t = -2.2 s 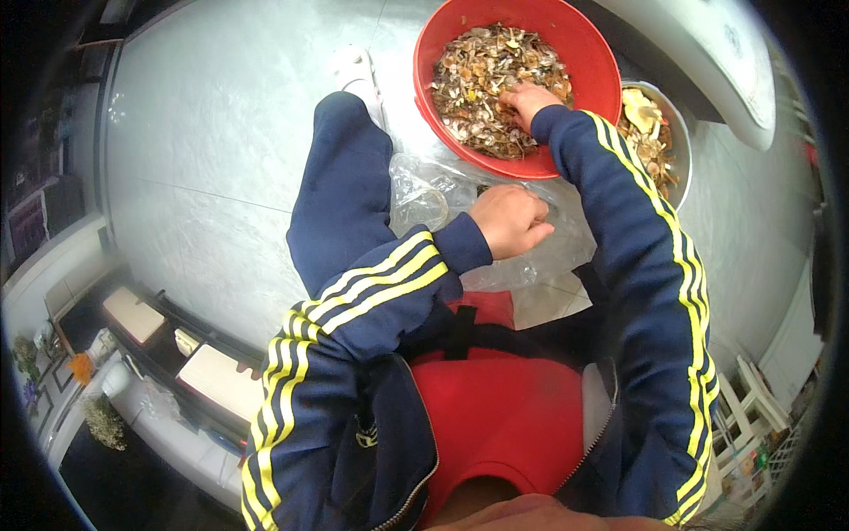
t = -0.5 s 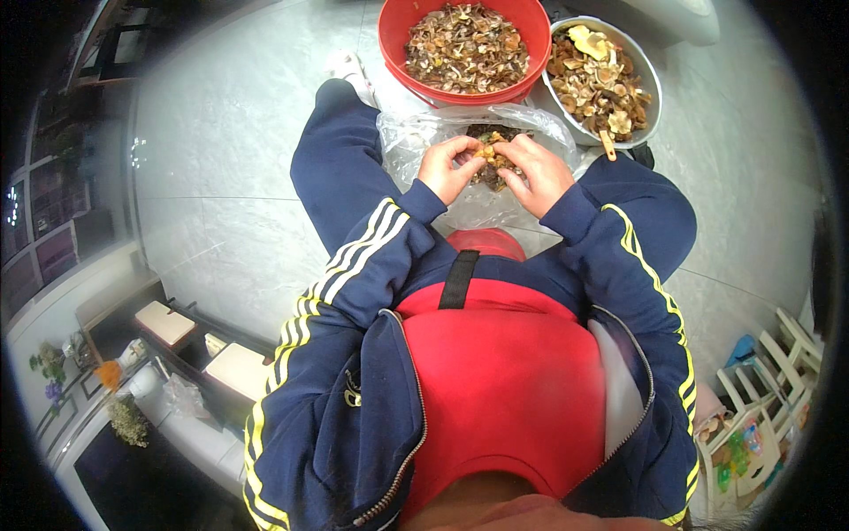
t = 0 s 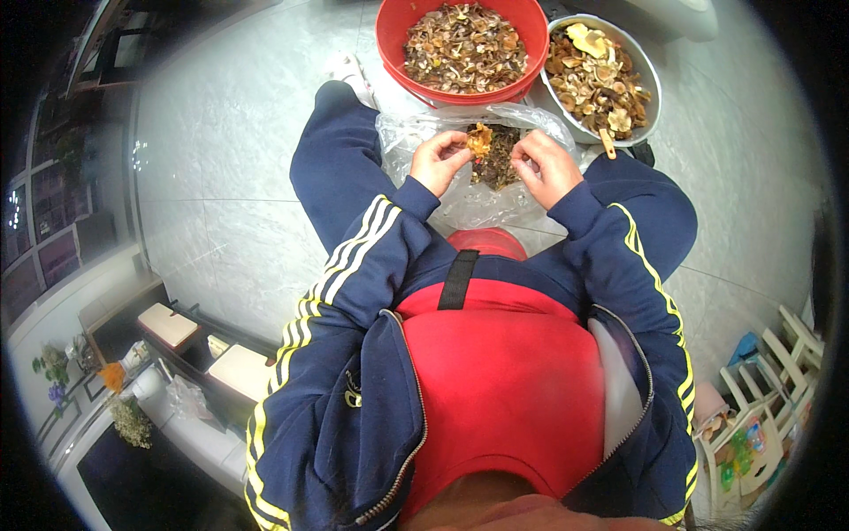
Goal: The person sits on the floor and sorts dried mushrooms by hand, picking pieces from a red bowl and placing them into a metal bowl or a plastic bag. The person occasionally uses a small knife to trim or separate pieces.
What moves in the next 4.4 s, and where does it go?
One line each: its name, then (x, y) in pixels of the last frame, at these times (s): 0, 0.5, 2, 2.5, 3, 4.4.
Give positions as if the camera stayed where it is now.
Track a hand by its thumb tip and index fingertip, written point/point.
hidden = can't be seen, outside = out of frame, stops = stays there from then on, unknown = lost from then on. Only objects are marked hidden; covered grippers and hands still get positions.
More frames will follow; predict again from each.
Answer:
yellow-orange mushroom: (480, 139) (490, 165) (495, 170) (495, 176) (495, 169) (499, 179)
left hand: (471, 153)/(470, 140) (484, 168)/(484, 155) (485, 179)/(489, 171) (489, 182)/(492, 173) stops
right hand: (520, 165)/(520, 157) (506, 162)/(497, 144) (519, 148)/(516, 142) (504, 170)/(506, 161) (521, 153)/(518, 149) (525, 160)/(523, 155)

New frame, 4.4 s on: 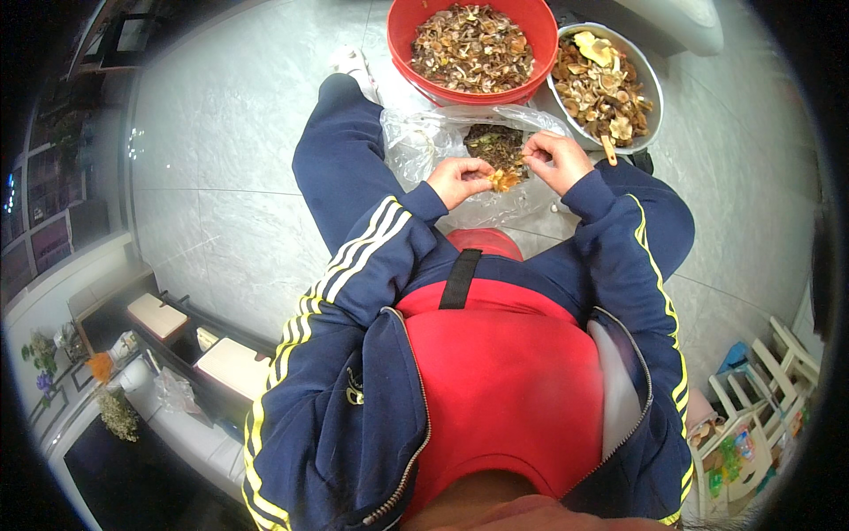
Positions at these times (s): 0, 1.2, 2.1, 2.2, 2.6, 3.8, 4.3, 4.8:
yellow-orange mushroom: (503, 179) (500, 172) (483, 146) (478, 143) (474, 140) (573, 100) hidden hidden
left hand: (491, 186)/(494, 178) (489, 180)/(495, 175) (482, 163)/(495, 164) (478, 156)/(492, 159) (475, 152)/(480, 154) (481, 164)/(482, 167) (475, 155)/(477, 162) (467, 48)/(461, 49)
right hand: (530, 162)/(528, 157) (524, 158)/(522, 154) (525, 154)/(527, 153) (524, 157)/(527, 155) (504, 163)/(506, 160) (574, 108)/(566, 112) (539, 136)/(531, 132) (487, 167)/(486, 158)

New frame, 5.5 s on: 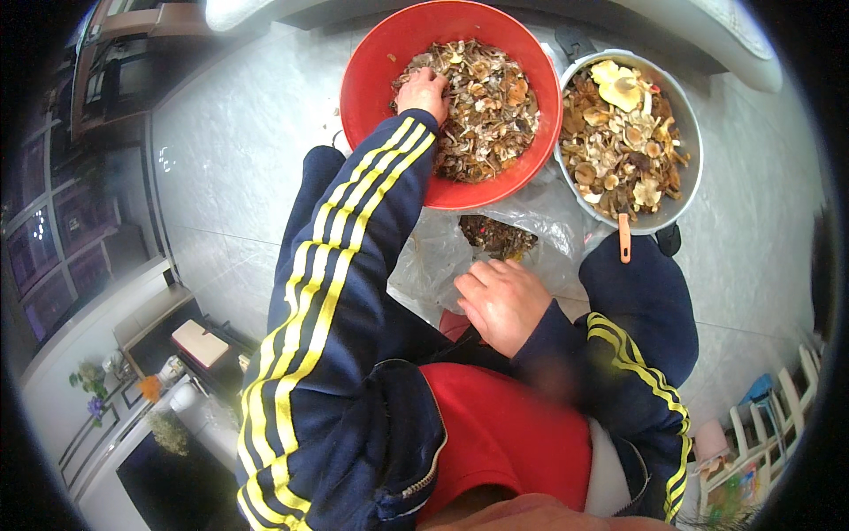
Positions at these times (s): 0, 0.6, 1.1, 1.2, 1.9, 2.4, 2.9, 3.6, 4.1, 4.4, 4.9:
small pale mushroom: hidden hidden (467, 264) (472, 275) (489, 291) (486, 301) (485, 304) (484, 312) (486, 310) (489, 300) (506, 249)
left hand: (448, 96)/(441, 83) (424, 95)/(423, 96) (451, 242)/(460, 240) (457, 255)/(464, 253) (466, 295)/(468, 273) (472, 299)/(473, 289) (473, 302)/(472, 294) (468, 315)/(468, 311) (472, 323)/(475, 323) (479, 329)/(482, 329) (481, 343)/(484, 346)
right hand: (468, 305)/(470, 292) (473, 284)/(476, 270) (496, 278)/(486, 267) (494, 290)/(483, 281) (492, 289)/(489, 285) (489, 303)/(490, 299) (488, 305)/(490, 299) (486, 304)/(490, 301) (489, 295)/(491, 292) (489, 284)/(493, 282) (507, 242)/(504, 243)

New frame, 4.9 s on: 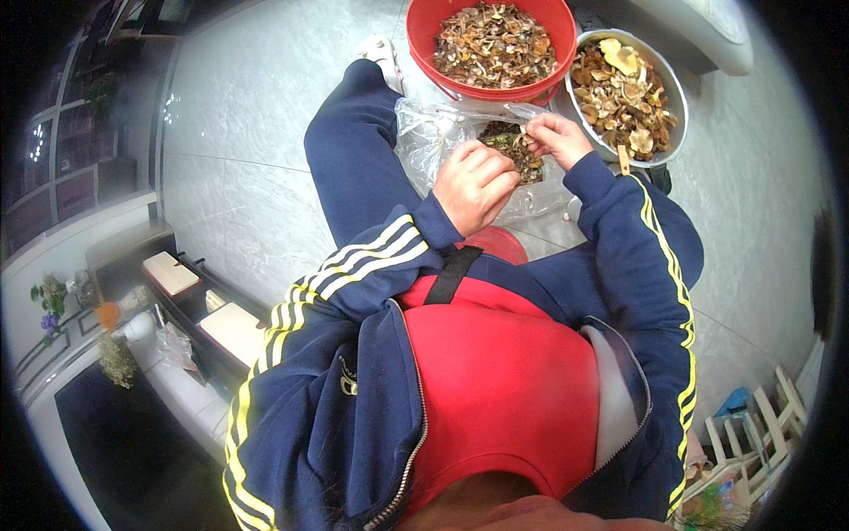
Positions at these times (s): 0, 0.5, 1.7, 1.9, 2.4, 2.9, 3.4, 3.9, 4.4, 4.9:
small pale mushroom: (527, 134) (538, 119) hidden hidden hidden hidden hidden hidden hidden hidden
small tan-capped mushroom: hidden hidden hidden hidden hidden hidden hidden (497, 83) (518, 110) (542, 93)
left hand: (509, 187)/(516, 178) (495, 177)/(494, 170) (504, 157)/(499, 153) (502, 157)/(496, 151) (467, 46)/(464, 44) (463, 29)/(467, 25) (464, 30)/(462, 31) (481, 109)/(485, 105) (497, 140)/(502, 136) (506, 148)/(510, 151)
right hand: (529, 125)/(525, 130) (548, 109)/(539, 108) (629, 78)/(625, 67) (601, 83)/(592, 75) (516, 122)/(504, 120) (519, 107)/(504, 103) (520, 103)/(508, 100) (522, 108)/(514, 102) (514, 126)/(507, 113) (537, 110)/(529, 97)

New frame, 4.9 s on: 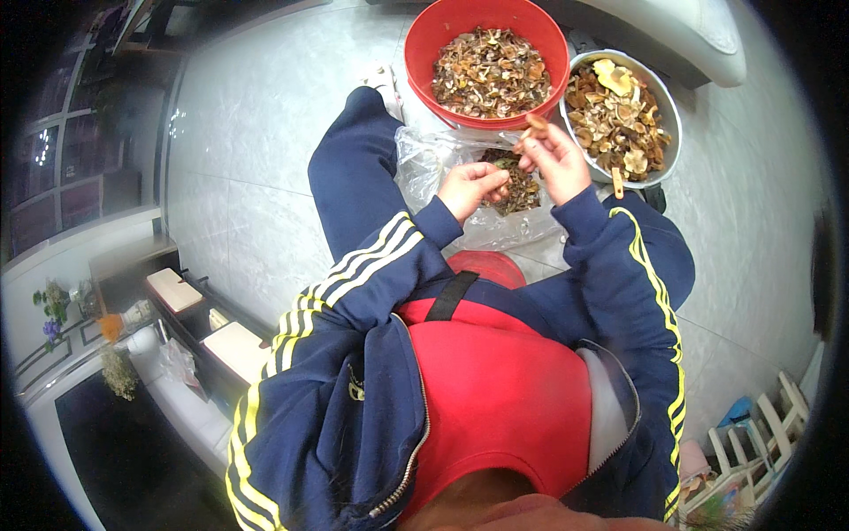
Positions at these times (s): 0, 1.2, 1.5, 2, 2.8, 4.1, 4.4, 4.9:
left hand: (501, 177)/(505, 180) (487, 67)/(487, 63) (485, 69)/(488, 63) (486, 67)/(483, 64) (494, 112)/(505, 119) (455, 120)/(449, 116) (464, 116)/(455, 113) (472, 102)/(471, 100)
right hand: (529, 140)/(522, 127) (544, 121)/(530, 116) (545, 122)/(533, 113) (538, 122)/(525, 114) (524, 122)/(524, 109) (541, 116)/(529, 110) stops

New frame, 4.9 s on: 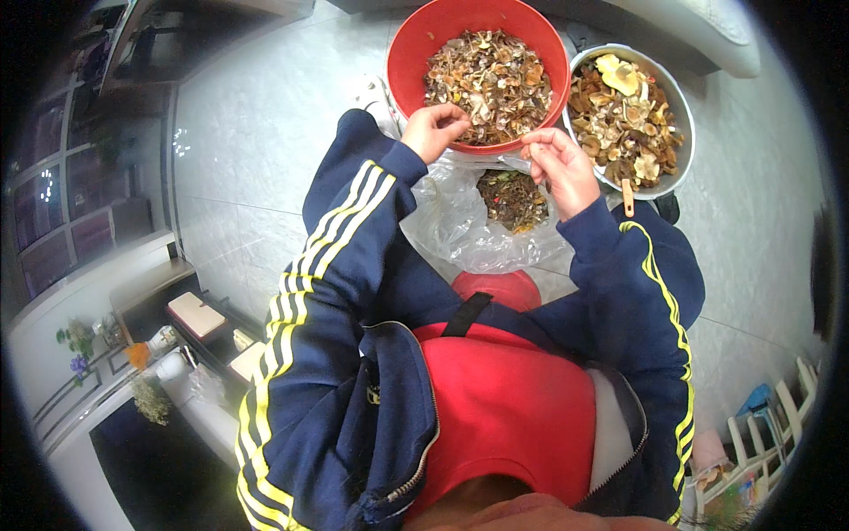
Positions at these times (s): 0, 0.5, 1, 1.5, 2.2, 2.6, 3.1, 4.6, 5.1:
reddish-brown long-stemmed mushroom: hidden (495, 166) (515, 193) (524, 189) (521, 189) (529, 189) (533, 186) (532, 184) (531, 192)
left hand: (466, 124)/(466, 121) (481, 189)/(492, 184) (503, 221)/(513, 222) (513, 226)/(520, 218) (506, 218)/(516, 218) (510, 220)/(517, 220) (500, 214)/(509, 215) (511, 224)/(520, 224) (508, 218)/(517, 222)
right hand: (533, 146)/(524, 139) (504, 187)/(491, 170) (521, 209)/(505, 193) (528, 197)/(517, 183) (522, 203)/(509, 196) (525, 200)/(513, 189) (534, 197)/(520, 192) (526, 196)/(517, 178) (516, 213)/(515, 205)

